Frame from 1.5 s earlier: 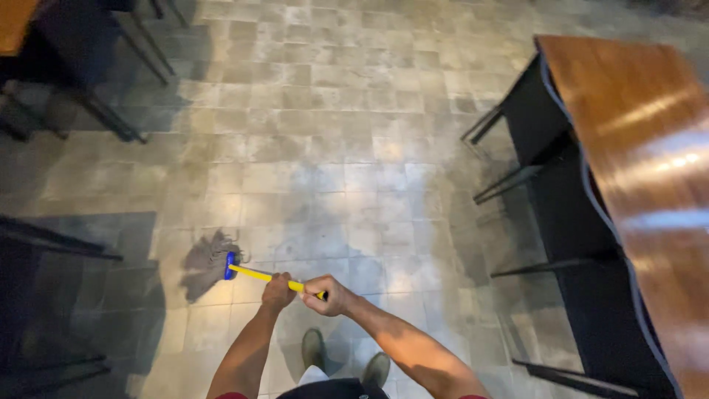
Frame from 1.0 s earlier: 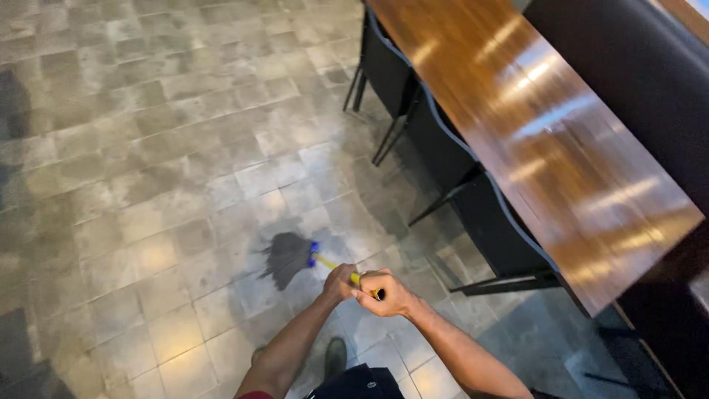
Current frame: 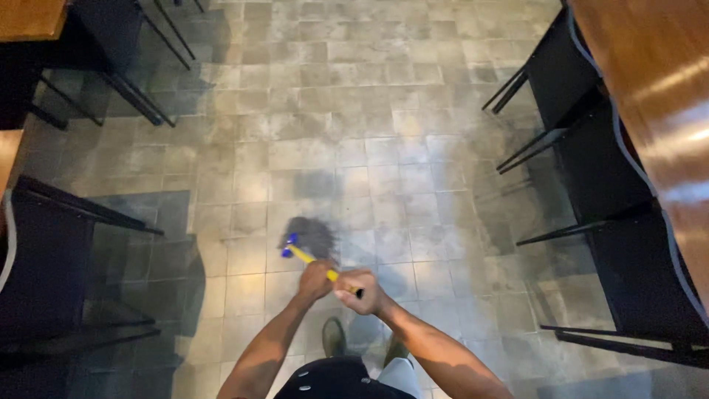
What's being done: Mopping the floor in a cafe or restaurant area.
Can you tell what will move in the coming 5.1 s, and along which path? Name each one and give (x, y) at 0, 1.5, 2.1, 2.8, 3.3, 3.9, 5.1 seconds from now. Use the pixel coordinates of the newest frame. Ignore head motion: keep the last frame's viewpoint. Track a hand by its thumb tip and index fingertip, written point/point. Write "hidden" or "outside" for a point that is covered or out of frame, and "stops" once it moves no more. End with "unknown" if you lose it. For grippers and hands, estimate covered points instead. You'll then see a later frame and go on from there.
string mop with yellow handle: (301, 255) (495, 309) (243, 330) (416, 325) (561, 343) (347, 370) (562, 392)
left hand: (337, 278)/(332, 273) (482, 347)/(484, 335) (299, 328)/(294, 323) (457, 337)/(453, 334) (548, 375)/(540, 365) (385, 375)/(381, 364) outside/(544, 398)
right hand: (336, 290)/(352, 294) (504, 368)/(523, 387) (308, 351)/(316, 355) (511, 355)/(519, 374) outside outside outside

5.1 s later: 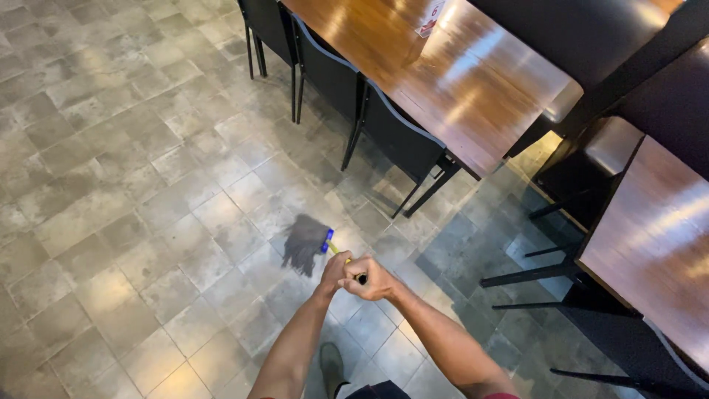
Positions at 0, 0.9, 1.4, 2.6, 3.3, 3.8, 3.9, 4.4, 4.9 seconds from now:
string mop with yellow handle: (332, 247) outside outside outside outside (390, 337) (398, 334) outside outside
left hand: (358, 268)/(349, 262) outside outside outside outside (423, 341)/(417, 337) (427, 351)/(420, 343) outside outside
right hand: (343, 282)/(362, 283) outside outside outside outside outside outside outside outside

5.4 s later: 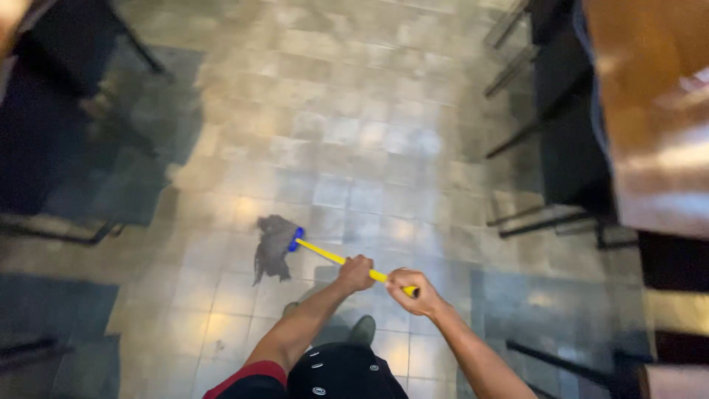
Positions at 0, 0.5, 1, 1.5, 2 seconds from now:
string mop with yellow handle: (316, 249) (490, 273) (373, 258) (194, 294) (360, 324)
left hand: (371, 277)/(368, 273) (481, 315)/(480, 307) (391, 300)/(388, 290) (267, 297)/(262, 293) (408, 338)/(402, 333)
right hand: (387, 288)/(397, 295) (482, 322)/(495, 334) (388, 309)/(402, 320) (270, 307)/(284, 316) (452, 365)/(457, 382)

